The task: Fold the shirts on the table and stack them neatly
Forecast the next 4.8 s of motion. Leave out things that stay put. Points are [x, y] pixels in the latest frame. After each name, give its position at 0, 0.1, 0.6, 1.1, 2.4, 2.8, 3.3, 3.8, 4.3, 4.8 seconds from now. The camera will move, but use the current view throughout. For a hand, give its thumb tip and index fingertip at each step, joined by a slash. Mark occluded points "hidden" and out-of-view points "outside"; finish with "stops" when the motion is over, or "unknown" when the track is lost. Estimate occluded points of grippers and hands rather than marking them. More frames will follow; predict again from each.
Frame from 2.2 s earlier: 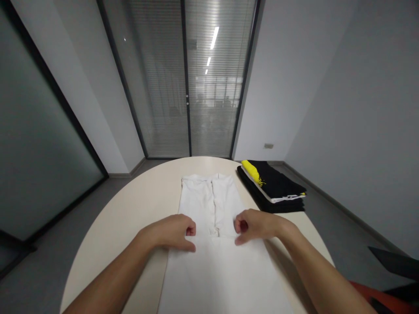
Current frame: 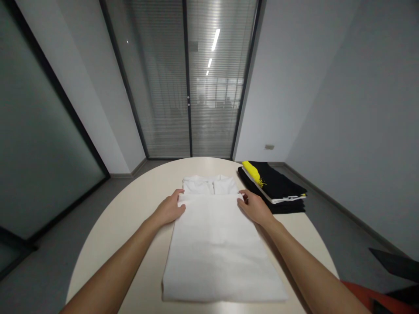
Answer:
white shirt: [216, 237] [216, 237] [216, 236] [214, 223] [214, 216] [213, 215] [211, 204] [210, 201] [212, 194] [210, 193]
left hand: [183, 205]/[184, 191] [183, 205]/[185, 191] [186, 200]/[187, 196] [185, 176]/[184, 174] [184, 188]/[187, 183] [187, 199]/[184, 186] [187, 191]/[189, 184] [183, 204]/[185, 193] [186, 202]/[185, 194] [183, 220]/[188, 205]
right hand: [239, 199]/[238, 193] [239, 200]/[238, 192] [239, 198]/[236, 200] [239, 173]/[235, 172] [235, 185]/[233, 184] [225, 198]/[225, 191] [213, 203]/[219, 191] [214, 201]/[219, 189] [217, 192]/[221, 183] [220, 214]/[216, 199]

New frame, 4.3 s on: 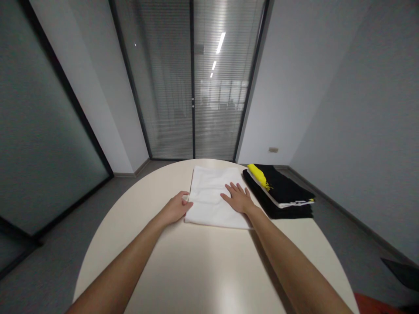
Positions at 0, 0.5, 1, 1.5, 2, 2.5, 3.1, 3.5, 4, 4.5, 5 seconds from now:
white shirt: [217, 196] [216, 196] [217, 196] [217, 198] [220, 234] [219, 236] [218, 236] [217, 253] stops
left hand: [191, 203]/[190, 195] [188, 222]/[193, 207] [196, 225]/[202, 222] [192, 223]/[197, 226] [207, 243]/[212, 236] [205, 219]/[206, 206] [189, 206]/[186, 196] [184, 221]/[182, 202] [186, 198]/[182, 185] [185, 202]/[188, 190] [190, 200]/[192, 196]
right hand: [221, 194]/[226, 185] [225, 217]/[222, 201] [235, 229]/[225, 223] [244, 232]/[237, 231] [234, 276]/[232, 276] [230, 225]/[225, 211] [249, 208]/[250, 205] [246, 224]/[248, 219] [241, 200]/[242, 190] [242, 201]/[239, 192] [239, 201]/[240, 196]

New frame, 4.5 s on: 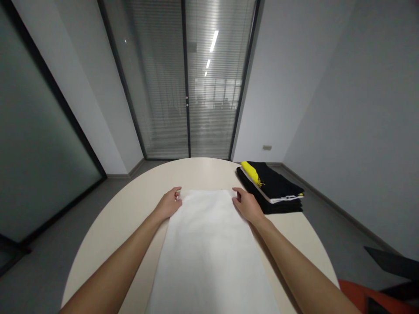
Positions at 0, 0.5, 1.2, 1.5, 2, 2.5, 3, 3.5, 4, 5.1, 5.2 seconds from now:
white shirt: [209, 251] [211, 249] [211, 236] [212, 243] [211, 250] [209, 249] [211, 220] stops
left hand: [179, 201]/[182, 189] [183, 199]/[185, 195] [183, 192]/[184, 184] [174, 216]/[176, 209] [165, 258]/[178, 243] [180, 216]/[170, 221] [182, 203]/[176, 197] [183, 213]/[172, 196] [184, 213]/[184, 196] [191, 216]/[191, 212] [189, 219]/[190, 214]
right hand: [236, 198]/[233, 190] [232, 198]/[233, 193] [238, 194]/[235, 189] [242, 217]/[238, 209] [257, 276]/[239, 257] [239, 215]/[244, 222] [238, 197]/[240, 195] [241, 221]/[239, 210] [246, 238]/[229, 206] [226, 219]/[233, 222] [226, 223]/[232, 227]

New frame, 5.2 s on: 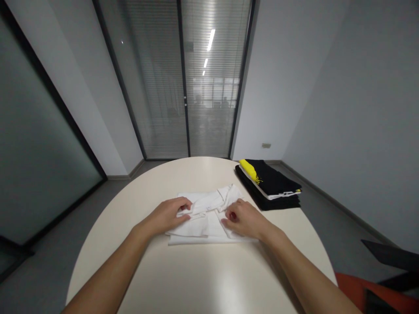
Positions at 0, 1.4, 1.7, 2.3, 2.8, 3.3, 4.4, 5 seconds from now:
left hand: [189, 217]/[190, 211] [178, 230]/[187, 225] [185, 229]/[185, 227] [183, 226]/[188, 221] [180, 233]/[183, 224] [183, 217]/[176, 217] [179, 197]/[175, 205] [181, 199]/[177, 204]
right hand: [225, 220]/[231, 223] [241, 233]/[228, 229] [248, 237]/[236, 236] [235, 206]/[239, 182] [245, 216]/[240, 213] [235, 231]/[235, 219] [240, 205]/[242, 199] [238, 216]/[235, 205]

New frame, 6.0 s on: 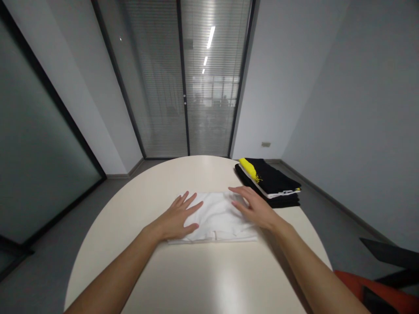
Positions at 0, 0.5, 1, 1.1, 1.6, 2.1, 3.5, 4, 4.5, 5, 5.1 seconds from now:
white shirt: [211, 216] [211, 216] [211, 216] [211, 216] [210, 219] [222, 225] [236, 205] [263, 168] [269, 172] [274, 174] [272, 176]
left hand: [197, 227]/[203, 203] [198, 230]/[203, 203] [187, 201]/[189, 192] [186, 200]/[188, 193] [187, 207]/[177, 216] [208, 234]/[200, 234] [208, 218]/[207, 202] [208, 218]/[207, 203] stops
right hand: [234, 203]/[229, 191] [224, 231]/[217, 204] [226, 248]/[209, 214] [227, 245]/[211, 217] [242, 208]/[234, 205] [235, 206]/[243, 212] [237, 178]/[235, 174] [258, 140]/[258, 136] unknown

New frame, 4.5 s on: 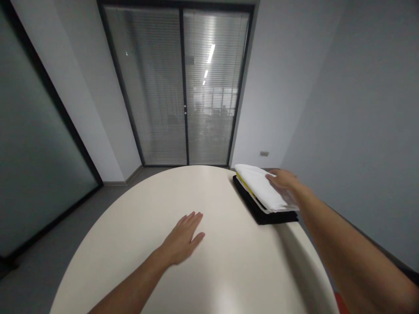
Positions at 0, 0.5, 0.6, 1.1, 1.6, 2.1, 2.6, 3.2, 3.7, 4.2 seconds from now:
left hand: [203, 235]/[203, 217] [204, 235]/[204, 218] [203, 234]/[204, 220] [203, 227]/[200, 209] [202, 226]/[202, 211] [202, 225]/[202, 211] unknown

